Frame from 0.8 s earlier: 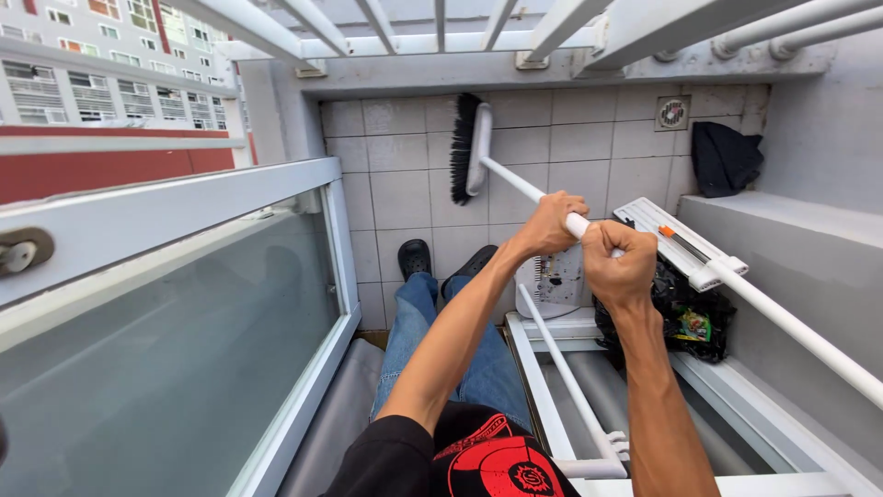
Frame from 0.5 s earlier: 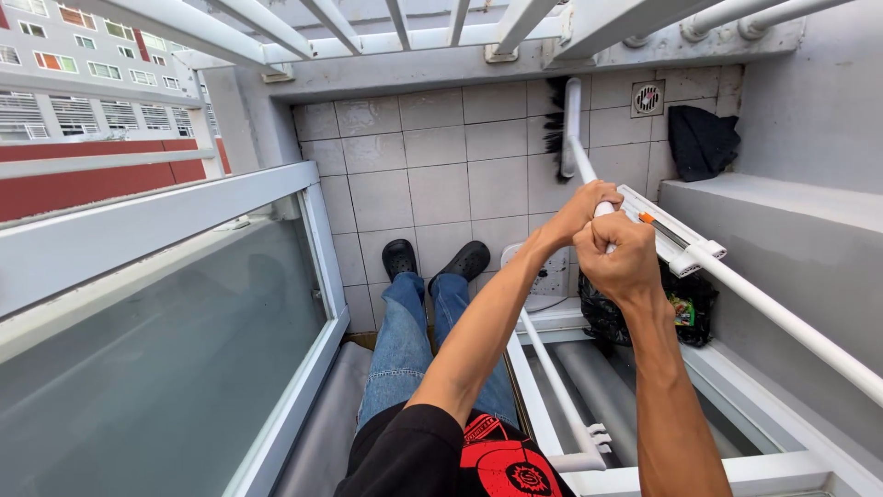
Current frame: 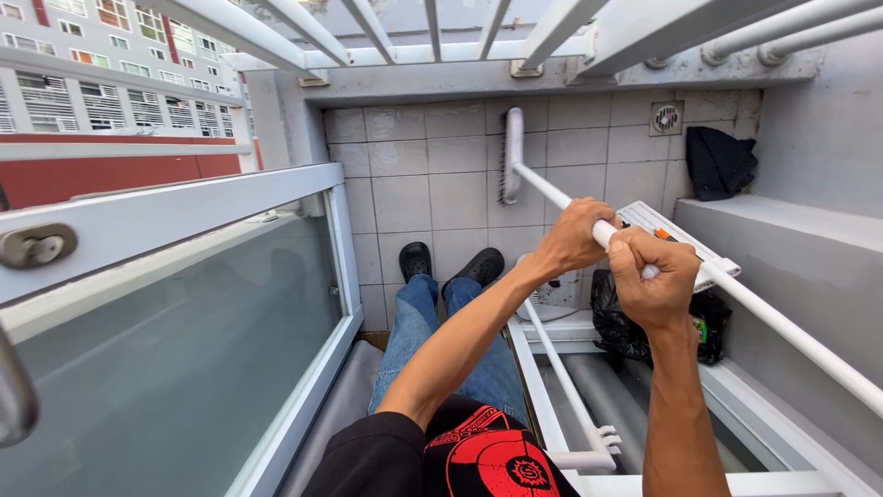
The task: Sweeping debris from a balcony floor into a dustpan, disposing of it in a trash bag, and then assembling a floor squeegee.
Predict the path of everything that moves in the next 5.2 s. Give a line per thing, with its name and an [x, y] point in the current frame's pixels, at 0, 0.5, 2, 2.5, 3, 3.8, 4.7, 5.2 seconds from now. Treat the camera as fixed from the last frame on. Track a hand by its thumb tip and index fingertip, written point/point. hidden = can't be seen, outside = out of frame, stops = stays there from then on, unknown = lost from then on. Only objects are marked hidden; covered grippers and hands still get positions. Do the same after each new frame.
white broom with black bristles: [541, 184] [385, 199] [659, 208] [577, 251] [657, 250] [700, 293] [695, 313] [727, 303]
left hand: [622, 239]/[611, 236] [472, 230]/[462, 225] [709, 263]/[670, 269] [632, 289]/[628, 288] [676, 312]/[656, 305] [695, 355]/[696, 340] [694, 357]/[668, 345] [708, 348]/[676, 339]
right hand: [614, 239]/[624, 268] [461, 236]/[473, 263] [727, 296]/[721, 310] [731, 282]/[716, 317] [722, 316]/[700, 339] [809, 408]/[773, 428] [797, 418]/[746, 430] [762, 406]/[724, 420]

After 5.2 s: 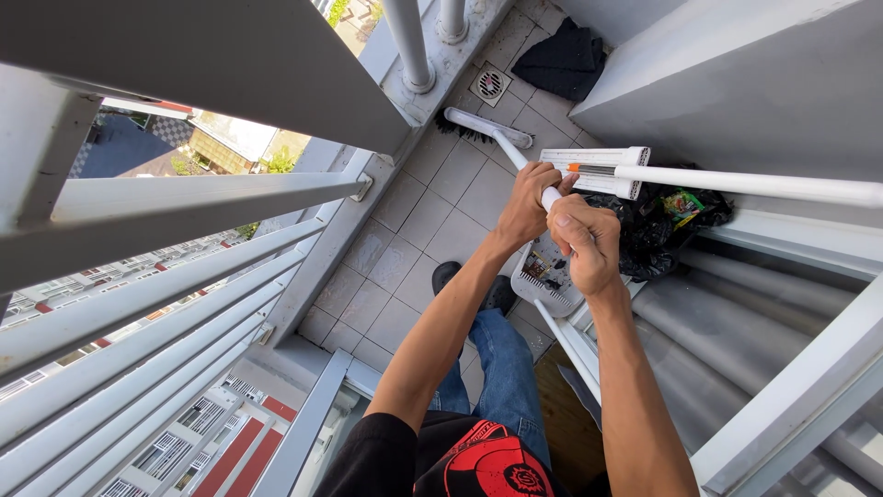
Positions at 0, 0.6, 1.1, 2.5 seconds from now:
white broom with black bristles: [513, 153] [507, 201] [498, 179] [484, 188]
left hand: [579, 180]/[560, 195] [598, 214]/[575, 218] [581, 196]/[567, 214] [559, 208]/[550, 213]
right hand: [565, 215]/[571, 247] [625, 204]/[625, 247] [600, 211]/[596, 248] [593, 199]/[581, 238]

